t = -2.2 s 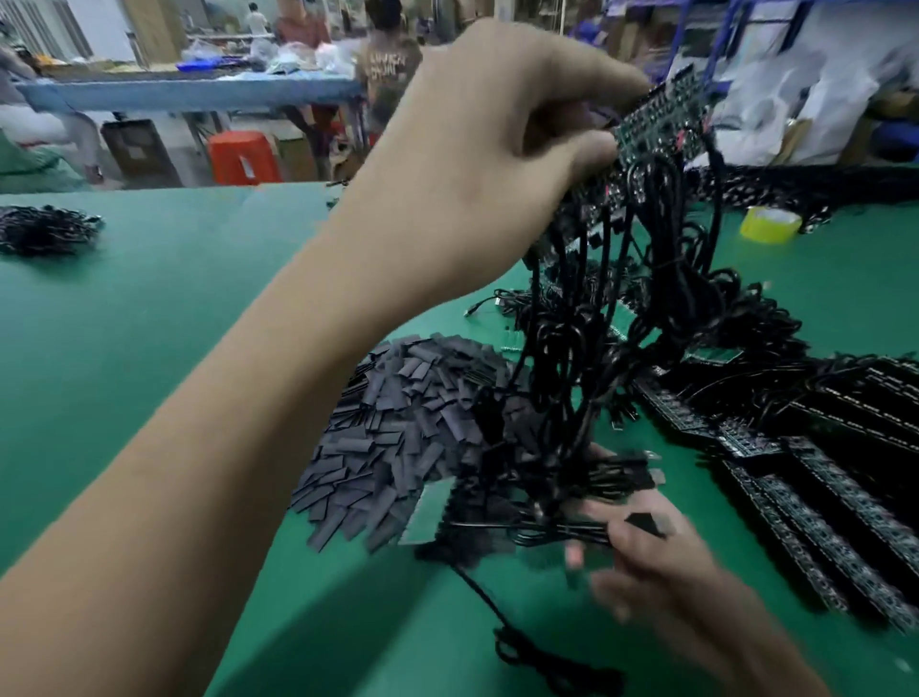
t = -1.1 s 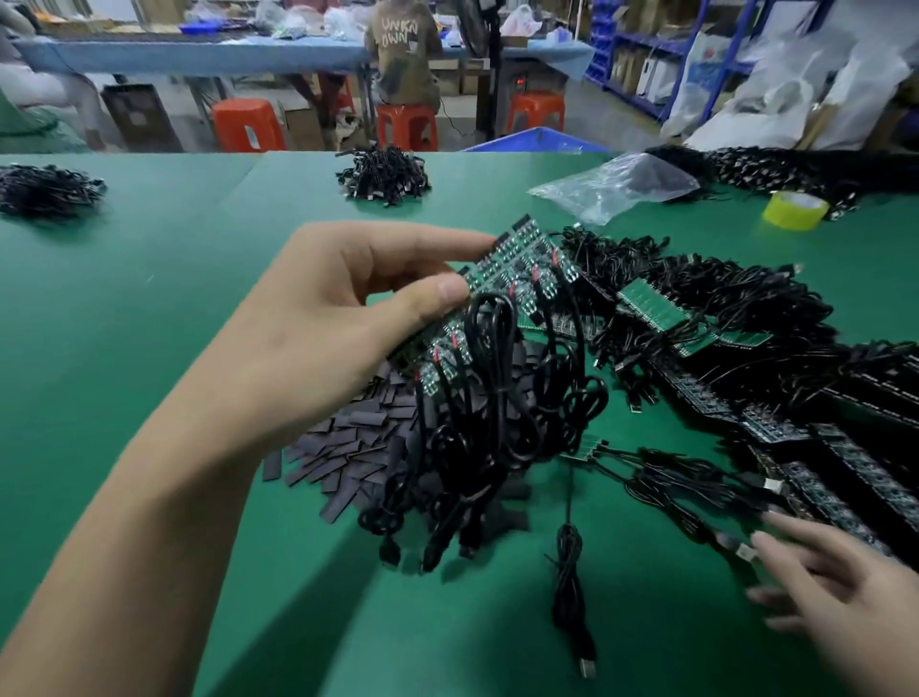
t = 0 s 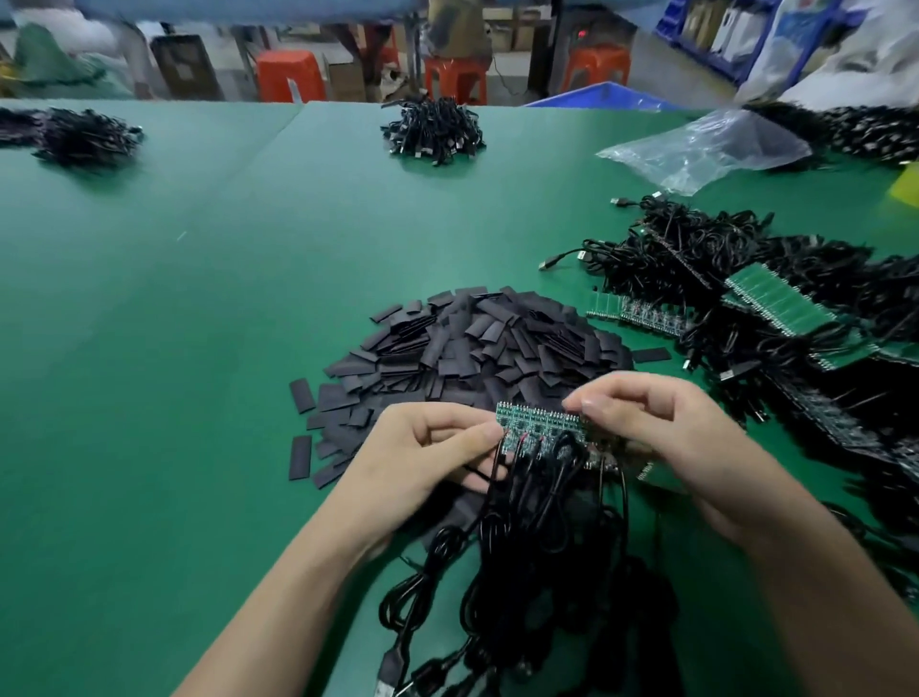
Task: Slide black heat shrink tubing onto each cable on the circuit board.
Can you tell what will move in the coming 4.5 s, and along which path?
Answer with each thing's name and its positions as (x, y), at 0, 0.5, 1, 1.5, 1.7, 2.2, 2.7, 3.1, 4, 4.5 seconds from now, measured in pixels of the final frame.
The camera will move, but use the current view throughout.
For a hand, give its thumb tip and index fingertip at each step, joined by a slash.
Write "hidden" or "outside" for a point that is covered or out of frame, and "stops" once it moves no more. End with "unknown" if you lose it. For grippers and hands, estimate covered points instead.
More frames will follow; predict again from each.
green circuit board panel with black cables: (543, 438) (541, 435) (538, 442) (558, 438) (545, 462) (550, 455) stops
small circuit board with USB cable: hidden (503, 432) (503, 446) (478, 426) (469, 403) (719, 294) (574, 365) (549, 373) (549, 396) (544, 413)
black heat shrink sleeve: hidden hidden hidden hidden hidden hidden hidden (512, 392) (513, 399) (519, 416)
left hand: (498, 434)/(508, 432) (505, 438)/(512, 432) (504, 447)/(509, 456) (491, 420)/(491, 431) (477, 406)/(470, 418) (523, 351)/(512, 347) (504, 375)/(502, 342) (497, 403)/(505, 375) (511, 405)/(514, 384) (515, 419)/(518, 392)
right hand: (581, 412)/(566, 421) (515, 429)/(522, 439) (514, 445)/(519, 453) (526, 442)/(532, 454) (521, 428)/(517, 407) (717, 311)/(707, 356) (586, 360)/(587, 412) (560, 370)/(542, 397) (561, 392)/(552, 422) (553, 402)/(550, 434)

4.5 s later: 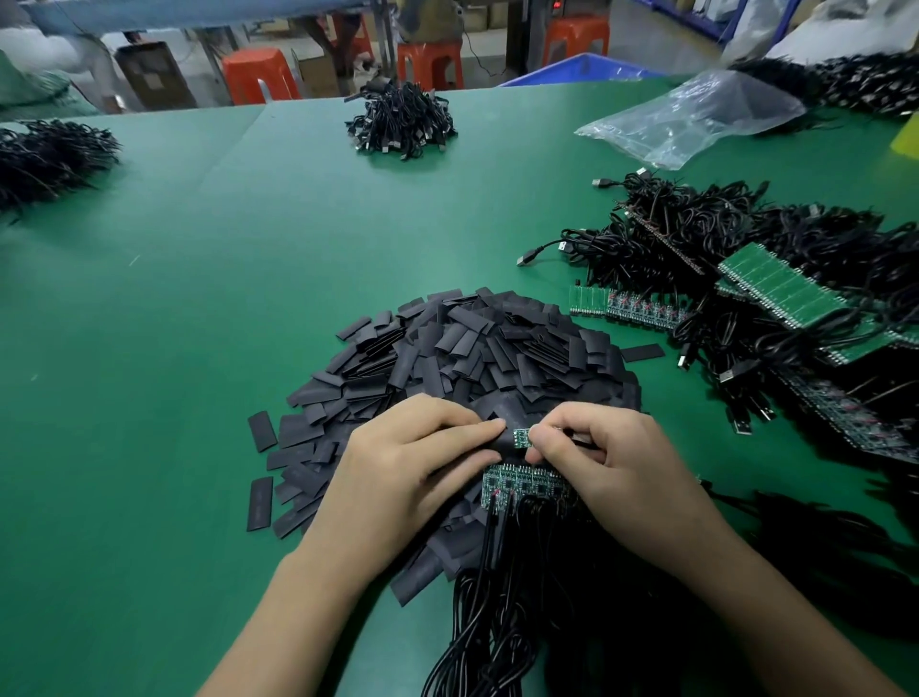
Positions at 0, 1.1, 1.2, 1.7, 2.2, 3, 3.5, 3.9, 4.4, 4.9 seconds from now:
black heat shrink sleeve: (495, 443) (492, 438) (487, 433) (492, 451) (497, 447) (487, 442) (489, 446) (493, 412) stops
left hand: (492, 446)/(493, 415) (496, 443)/(497, 413) (490, 440)/(489, 409) (501, 454)/(502, 428) (509, 456)/(507, 425) (502, 445)/(501, 418) (503, 449)/(501, 423) (479, 420)/(460, 389) (476, 416)/(466, 393) (469, 410)/(459, 383)
right hand: (531, 425)/(530, 462) (530, 429)/(525, 458) (540, 421)/(543, 451) (525, 440)/(525, 465) (525, 436)/(521, 464) (526, 433)/(518, 450) (519, 442)/(518, 462) (531, 420)/(528, 440) (527, 422)/(530, 447) (522, 423)/(525, 452)

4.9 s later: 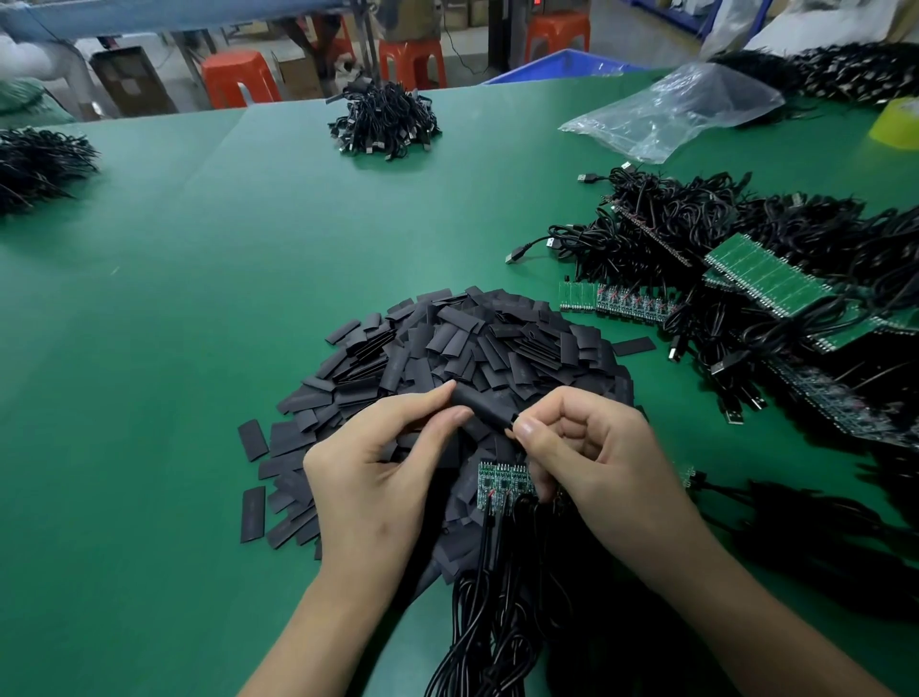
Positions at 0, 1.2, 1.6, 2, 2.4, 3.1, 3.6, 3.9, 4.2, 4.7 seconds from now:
green circuit board panel with black cables: (514, 487) (514, 487) (514, 487) (514, 487) (526, 484) (524, 480) (527, 484) (532, 479) (548, 481) (522, 486)
small circuit board with USB cable: (513, 423) (457, 315) (376, 231) (366, 285) stops
black heat shrink sleeve: (484, 405) (370, 249) (412, 220) (438, 261) stops
small circuit board with USB cable: hidden hidden hidden hidden hidden (499, 476) (499, 477) (466, 454) (495, 428) (588, 350)
left hand: (462, 411)/(451, 384) (472, 287)/(499, 320) (372, 226)/(370, 253) (443, 305)/(432, 331) (511, 486)/(481, 468) (504, 474)/(505, 488) (513, 476)/(516, 479) (482, 459)/(481, 456) (480, 425)/(486, 426) (440, 389)/(422, 367)
right hand: (516, 422)/(519, 451) (554, 388)/(547, 395) (570, 380)/(557, 387) (531, 422)/(532, 432) (502, 471)/(520, 468) (510, 467)/(518, 482) (508, 467)/(513, 485) (525, 455)/(525, 462) (488, 459)/(482, 486) (597, 357)/(590, 411)

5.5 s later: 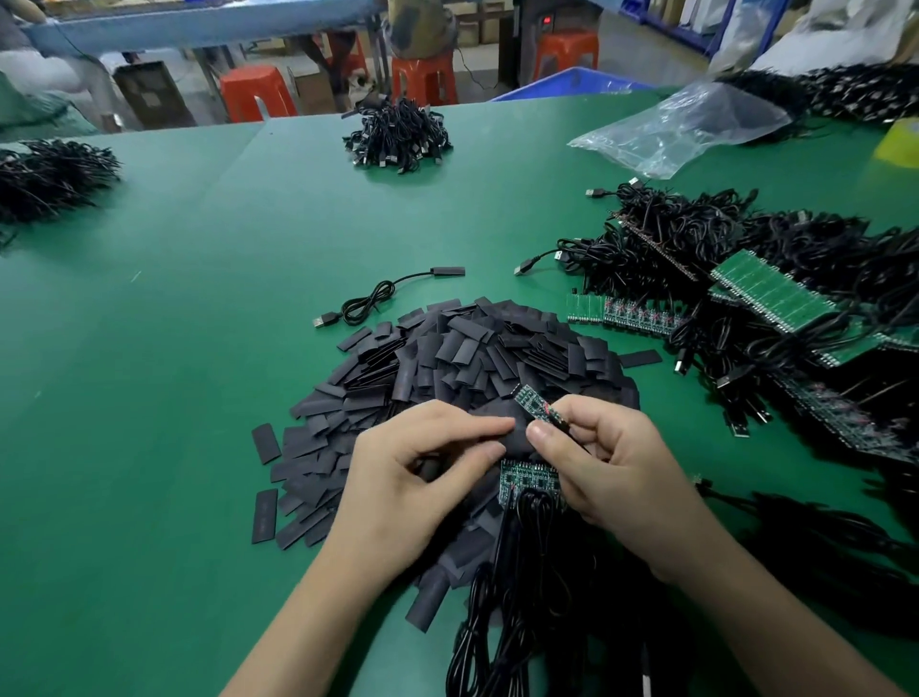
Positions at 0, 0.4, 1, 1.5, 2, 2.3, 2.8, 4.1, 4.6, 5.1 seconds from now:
small circuit board with USB cable: (537, 407) (540, 407) (528, 421) (514, 463) (524, 451) (524, 455) (523, 453) (531, 424) (491, 374) (362, 246)
black heat shrink sleeve: (505, 435) (481, 430) (484, 426) (485, 457) (492, 451) (493, 457) (499, 454) (500, 412) (443, 299) (384, 229)
left hand: (499, 448)/(509, 418) (484, 434)/(482, 408) (484, 433)/(482, 409) (486, 460)/(490, 432) (495, 459)/(496, 431) (498, 462)/(499, 436) (495, 457)/(496, 434) (479, 419)/(470, 370) (470, 321)/(503, 331) (342, 252)/(369, 227)
right hand: (529, 423)/(523, 447) (561, 404)/(562, 460) (546, 418)/(559, 474) (521, 452)/(559, 500) (531, 449)/(536, 484) (529, 455)/(539, 490) (522, 453)/(532, 489) (532, 422)/(546, 462) (591, 378)/(549, 397) (558, 408)/(558, 425)

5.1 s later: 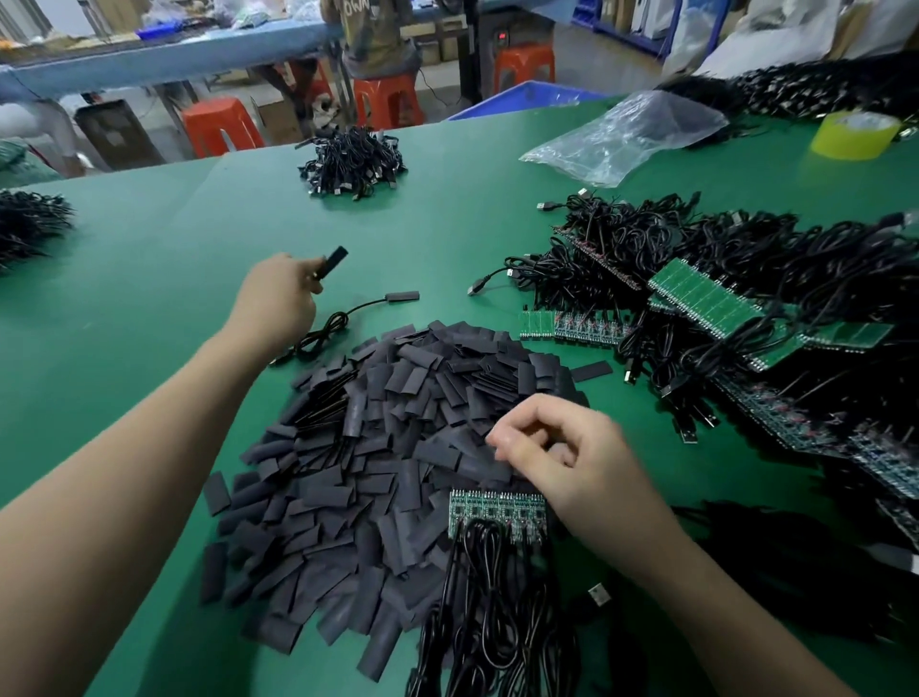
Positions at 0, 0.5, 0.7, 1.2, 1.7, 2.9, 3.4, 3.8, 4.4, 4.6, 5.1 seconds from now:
green circuit board panel with black cables: (498, 516) (495, 514) (495, 507) (471, 512) (465, 516) (470, 531) (433, 546) stops
small circuit board with USB cable: (309, 280) (276, 335) stops
black heat shrink sleeve: (332, 262) (345, 308) stops
small circuit board with USB cable: hidden hidden hidden (447, 511) (444, 516) (434, 479) (500, 395) (459, 441) (464, 445) (477, 436) (458, 458)
black heat shrink sleeve: hidden hidden hidden hidden hidden hidden hidden hidden (443, 479) (445, 489) (416, 466)
left hand: (289, 288)/(316, 260) (463, 473)/(447, 482) (475, 494)/(462, 507) (448, 498)/(453, 513) (450, 495)/(453, 514) (422, 478)/(432, 481) (373, 458)/(371, 435) (389, 458)/(391, 438) (445, 484)/(446, 469) (463, 501)/(452, 463) (423, 476)/(417, 452)
right hand: (496, 436)/(498, 453) (472, 503)/(481, 492) (468, 490)/(476, 490) (455, 496)/(467, 516) (452, 501)/(463, 522) (427, 517)/(438, 508) (514, 408)/(519, 463) (480, 443)/(488, 499) (457, 471)/(454, 500) (465, 465)/(472, 495) (477, 455)/(495, 500)

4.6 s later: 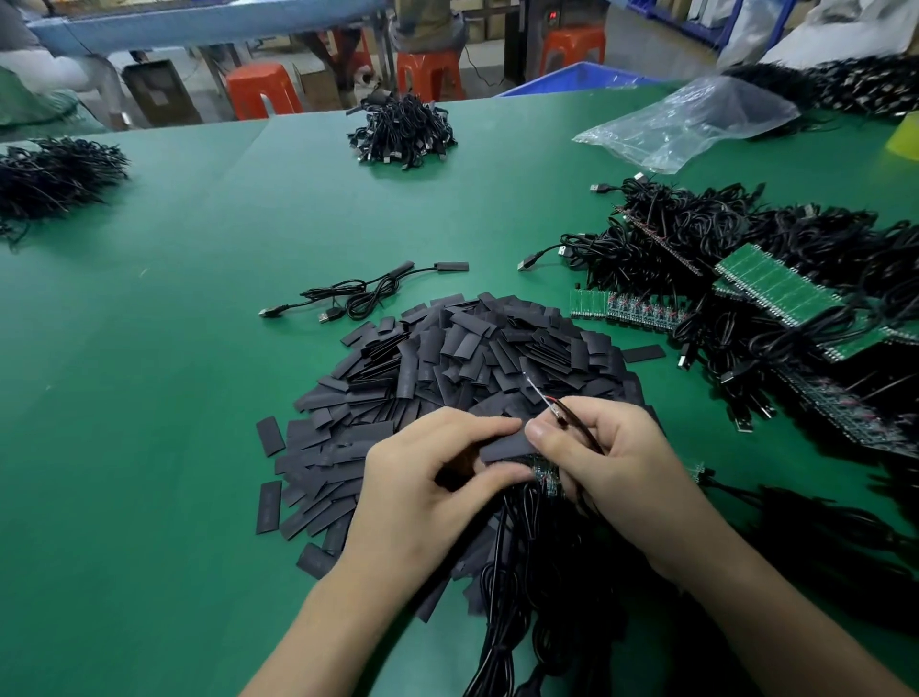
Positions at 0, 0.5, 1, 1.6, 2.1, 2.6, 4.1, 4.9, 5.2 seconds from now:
small circuit board with USB cable: (543, 398) (523, 417) (517, 439) (521, 447) (520, 453) (519, 436) (547, 407) (441, 307) (399, 254)
black heat shrink sleeve: (505, 447) (478, 422) (476, 435) (483, 446) (487, 450) (482, 427) (504, 363) (527, 286) (444, 242)
left hand: (523, 460)/(514, 423) (485, 433)/(481, 408) (490, 444)/(488, 415) (498, 450)/(496, 424) (495, 451)/(493, 430) (491, 439)/(477, 396) (464, 403)/(466, 378) (444, 309)/(442, 361) (399, 251)/(394, 259)
right hand: (530, 425)/(533, 456) (545, 415)/(556, 462) (529, 435)/(561, 485) (527, 440)/(530, 481) (526, 449)/(545, 490) (530, 436)/(520, 469) (544, 428)/(537, 442) (592, 377)/(560, 348) (594, 375)/(571, 347)

